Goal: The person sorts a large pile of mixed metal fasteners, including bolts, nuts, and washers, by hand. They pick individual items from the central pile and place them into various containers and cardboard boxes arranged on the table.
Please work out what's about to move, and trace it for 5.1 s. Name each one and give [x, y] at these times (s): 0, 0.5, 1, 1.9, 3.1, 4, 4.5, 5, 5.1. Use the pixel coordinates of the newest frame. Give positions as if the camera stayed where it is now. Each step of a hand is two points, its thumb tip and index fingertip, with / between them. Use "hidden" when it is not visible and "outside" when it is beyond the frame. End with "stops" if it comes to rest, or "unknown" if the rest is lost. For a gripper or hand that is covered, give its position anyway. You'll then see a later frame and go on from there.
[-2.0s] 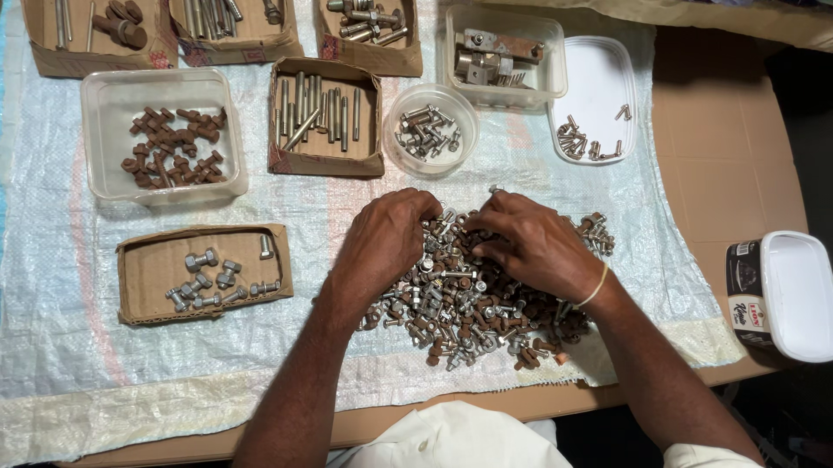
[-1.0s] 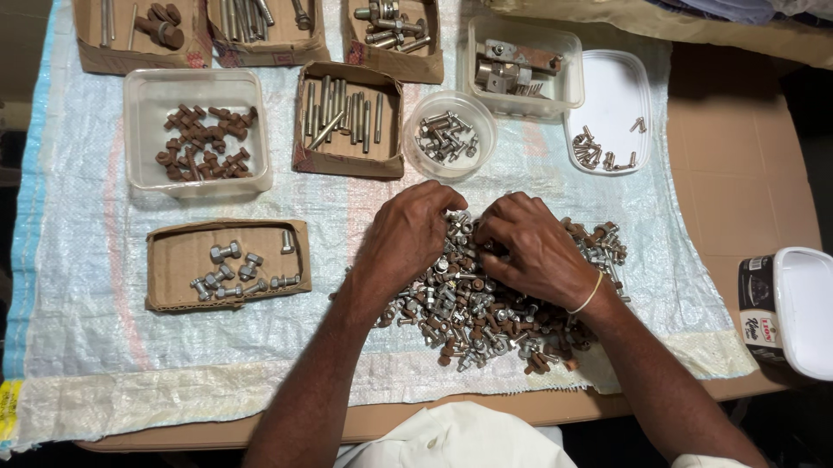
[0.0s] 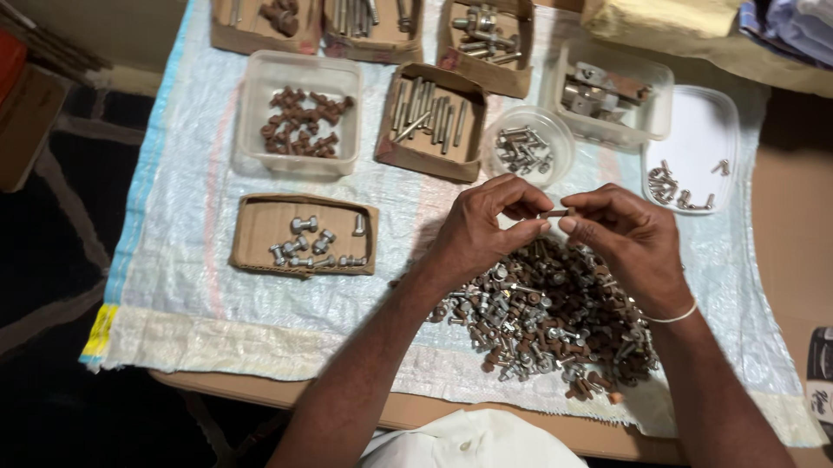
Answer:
rusty bolt: [556, 213] [356, 120] hidden hidden hidden hidden hidden hidden hidden
small silver round-head screw: hidden hidden hidden hidden [543, 235] [701, 180] [563, 232] [561, 240] [564, 242]
left hand: [543, 225]/[543, 210] [516, 204]/[514, 193] [505, 212]/[512, 204] [482, 220]/[506, 208] [541, 245]/[535, 233] [530, 222]/[529, 213] [561, 241]/[561, 230] [560, 246]/[565, 232] [559, 249]/[567, 236]
right hand: [571, 222]/[568, 208] [368, 112]/[364, 102] [487, 135]/[488, 122] [535, 251]/[530, 235] [555, 241]/[543, 230] [717, 182]/[715, 172] [578, 238]/[572, 231] [570, 245]/[574, 228] [571, 246]/[575, 229]

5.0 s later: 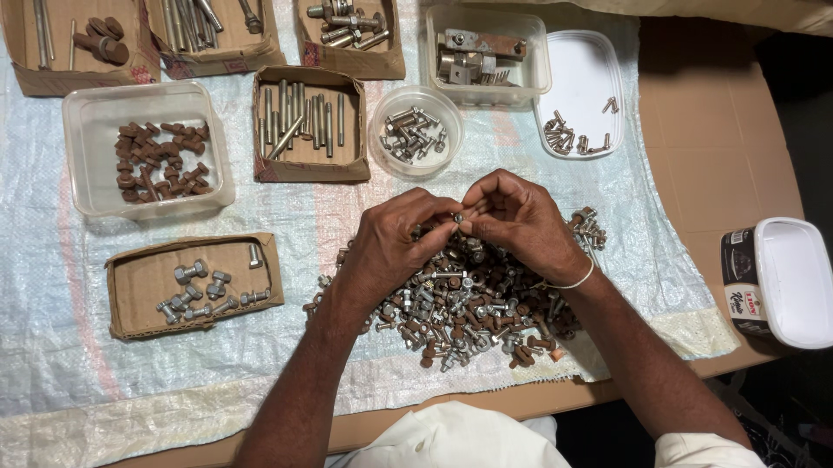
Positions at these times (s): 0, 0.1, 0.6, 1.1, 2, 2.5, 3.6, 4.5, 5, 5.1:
small silver round-head screw: [458, 218] [461, 220] [462, 213] [459, 213] [485, 189] [570, 93] hidden hidden hidden hidden
short silver bolt: hidden hidden hidden hidden hidden hidden [425, 271] [445, 136] hidden hidden
left hand: [455, 227]/[457, 211] [454, 230]/[459, 215] [455, 224]/[459, 208] [448, 217]/[448, 209] [453, 225]/[446, 199] [423, 214]/[420, 199] [412, 210]/[422, 196] [406, 182]/[404, 177] [390, 203]/[394, 198] [385, 206]/[390, 200]
right hand: [465, 223]/[466, 204] [466, 224]/[467, 205] [463, 231]/[460, 213] [464, 222]/[466, 209] [496, 194]/[494, 191] [621, 72]/[627, 56] [432, 270]/[431, 259] [462, 135]/[461, 131] [447, 180]/[445, 172] [423, 254]/[420, 236]

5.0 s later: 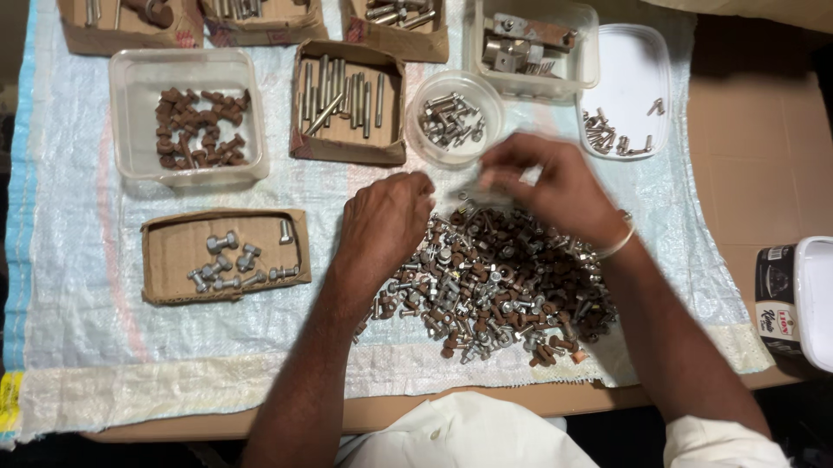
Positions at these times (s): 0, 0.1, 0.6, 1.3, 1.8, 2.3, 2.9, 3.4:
thin silver screw: hidden hidden hidden [472, 202] [472, 207] [626, 107] hidden hidden
left hand: [423, 198]/[427, 193] [418, 200]/[423, 194] [418, 197]/[421, 191] [463, 215]/[467, 199] [464, 212]/[465, 204] [458, 201]/[459, 193] [454, 220]/[456, 204] [460, 217]/[463, 205]
right hand: [484, 177]/[482, 169] [455, 249]/[452, 231] [435, 272]/[427, 256] [481, 215]/[476, 201] [480, 220]/[477, 203] [635, 109]/[643, 96] [568, 211]/[569, 204] [559, 224]/[556, 207]

